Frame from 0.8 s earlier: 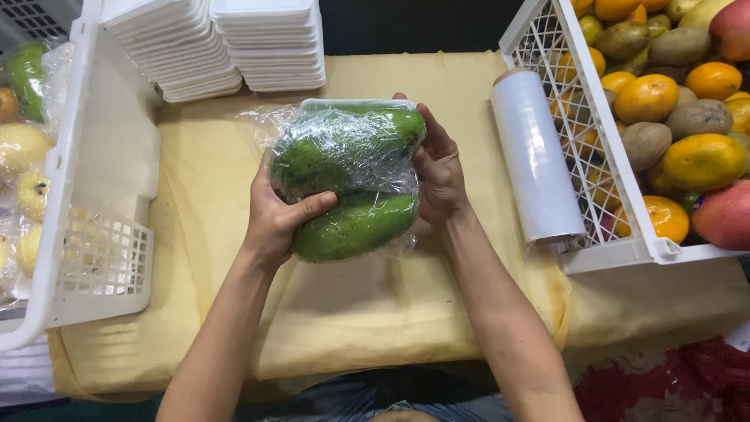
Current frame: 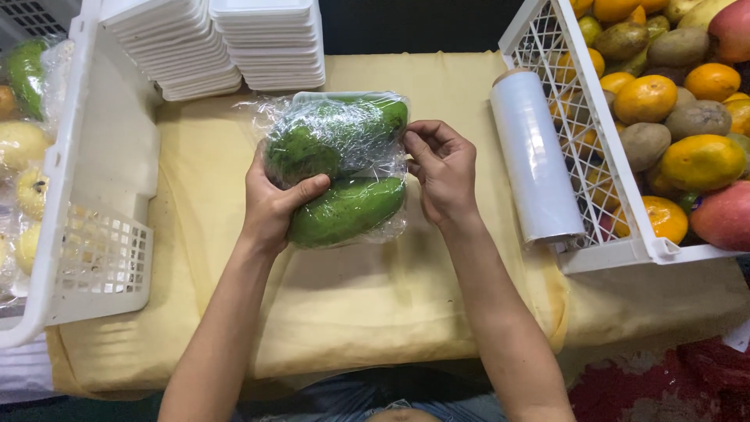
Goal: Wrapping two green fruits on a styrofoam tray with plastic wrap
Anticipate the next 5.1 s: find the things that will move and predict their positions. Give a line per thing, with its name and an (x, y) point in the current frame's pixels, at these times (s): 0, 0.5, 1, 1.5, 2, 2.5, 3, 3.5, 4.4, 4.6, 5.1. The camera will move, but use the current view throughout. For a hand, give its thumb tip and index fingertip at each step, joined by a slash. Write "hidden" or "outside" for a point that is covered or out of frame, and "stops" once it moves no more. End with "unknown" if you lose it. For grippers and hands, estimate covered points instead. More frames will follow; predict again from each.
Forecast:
plastic-wrapped tray of two green mangoes: (341, 168) (340, 165) (342, 172) (351, 199) (357, 197) (354, 199) (349, 201) (349, 206) (336, 196) (303, 191) (135, 113)
left hand: (335, 179)/(301, 142) (336, 177)/(298, 144) (347, 193)/(316, 124) (363, 230)/(353, 155) (349, 162)/(348, 160) (322, 162)/(340, 145) (314, 155)/(331, 144) (310, 177)/(301, 159) (330, 236)/(296, 182) (288, 223)/(259, 181) outside/(16, 147)
right hand: (406, 134)/(409, 126) (420, 129)/(408, 124) (404, 121)/(409, 69) (372, 141)/(375, 147) (386, 130)/(389, 106) (403, 154)/(374, 148) (360, 162)/(366, 144) (365, 170)/(370, 151) (373, 128)/(367, 135) (356, 123)/(336, 110) (270, 54)/(228, 45)

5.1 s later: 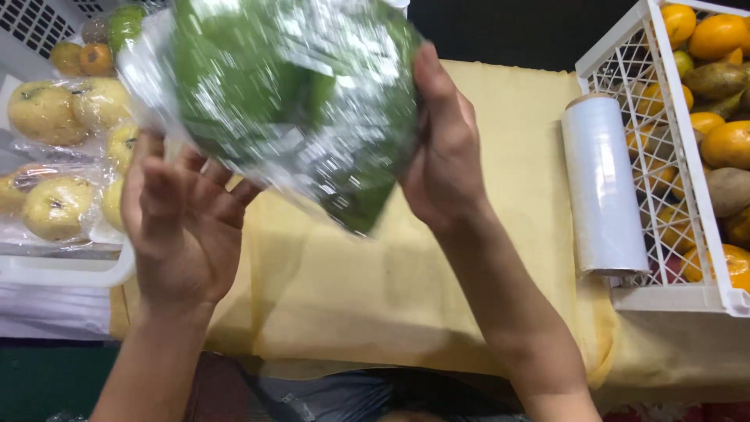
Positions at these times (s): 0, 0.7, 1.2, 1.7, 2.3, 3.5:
plastic-wrapped tray of two green mangoes: (287, 94) outside outside outside outside (53, 16)
left hand: (147, 167)/(159, 109) outside outside outside outside (44, 23)/outside
right hand: (427, 56)/(376, 43) outside outside outside outside outside

